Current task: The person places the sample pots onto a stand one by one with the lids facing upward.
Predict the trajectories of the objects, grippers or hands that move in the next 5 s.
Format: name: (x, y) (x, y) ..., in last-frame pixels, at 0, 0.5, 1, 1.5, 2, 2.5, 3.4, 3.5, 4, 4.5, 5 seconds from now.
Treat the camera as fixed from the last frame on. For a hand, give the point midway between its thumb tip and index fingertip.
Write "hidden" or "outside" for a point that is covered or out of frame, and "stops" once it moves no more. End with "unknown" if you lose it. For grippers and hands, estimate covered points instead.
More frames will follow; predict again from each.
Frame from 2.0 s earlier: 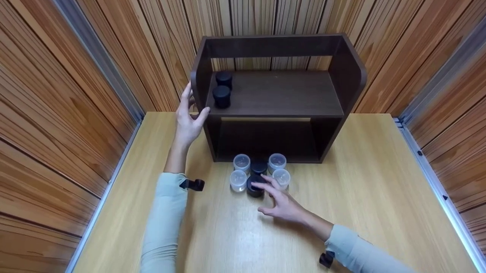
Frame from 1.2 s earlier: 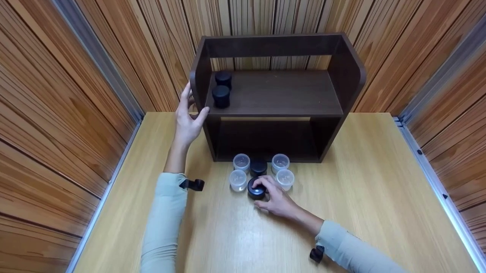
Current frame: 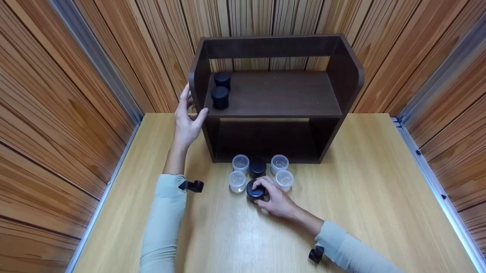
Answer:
black sample pot: (255, 190) (256, 186) (259, 179) (261, 168) (260, 153) (258, 135) (257, 97) (255, 94) (251, 86) (247, 84) (246, 82)
right hand: (257, 196) (258, 192) (261, 186) (265, 175) (264, 160) (261, 138) (258, 99) (257, 96) (252, 85) (247, 81) (247, 78)

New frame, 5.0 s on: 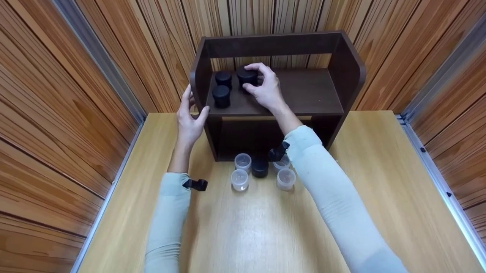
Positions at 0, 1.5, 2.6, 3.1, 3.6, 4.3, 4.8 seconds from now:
right hand: (248, 77) (249, 78) (257, 83) (260, 92) (264, 101) (271, 121) (277, 138)

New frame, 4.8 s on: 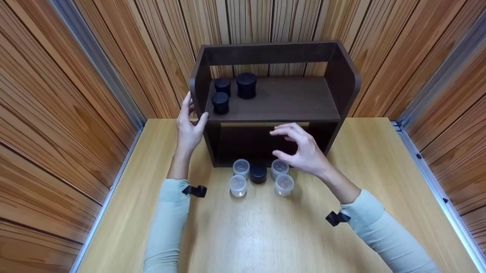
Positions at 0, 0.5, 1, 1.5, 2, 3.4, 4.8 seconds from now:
right hand: (275, 143) (274, 156) (269, 163) (264, 169) (258, 170) (255, 178) (255, 169)

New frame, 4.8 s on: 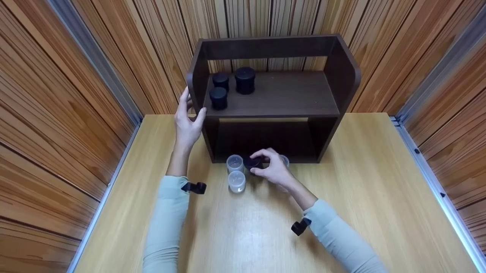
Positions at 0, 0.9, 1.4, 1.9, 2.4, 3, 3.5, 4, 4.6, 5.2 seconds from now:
black sample pot: (253, 163) (256, 154) (260, 144) (262, 124) (258, 108) (256, 92) (250, 92) (246, 93) stops
right hand: (254, 165) (260, 156) (264, 147) (265, 126) (261, 108) (259, 90) (253, 89) (249, 90) stops

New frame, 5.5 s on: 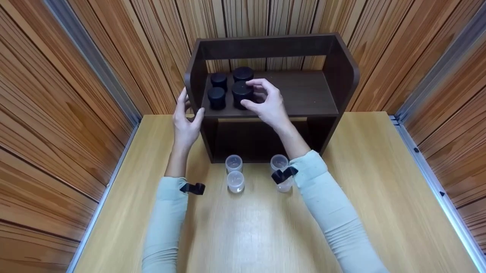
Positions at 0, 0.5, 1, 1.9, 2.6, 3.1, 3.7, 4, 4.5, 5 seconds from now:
right hand: (248, 94) (252, 97) (258, 110) (265, 141) (278, 159) (290, 176) (289, 182) stops

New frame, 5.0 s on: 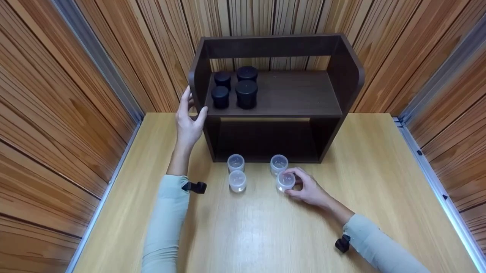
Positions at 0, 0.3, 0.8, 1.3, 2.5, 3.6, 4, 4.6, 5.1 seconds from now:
clear plastic sample pot: (286, 181) (285, 181) (285, 183) (287, 179) (293, 136) (287, 97) (280, 85) (276, 79) (275, 77)
right hand: (287, 184) (287, 184) (288, 185) (290, 183) (298, 139) (290, 96) (283, 85) (279, 78) (277, 76)

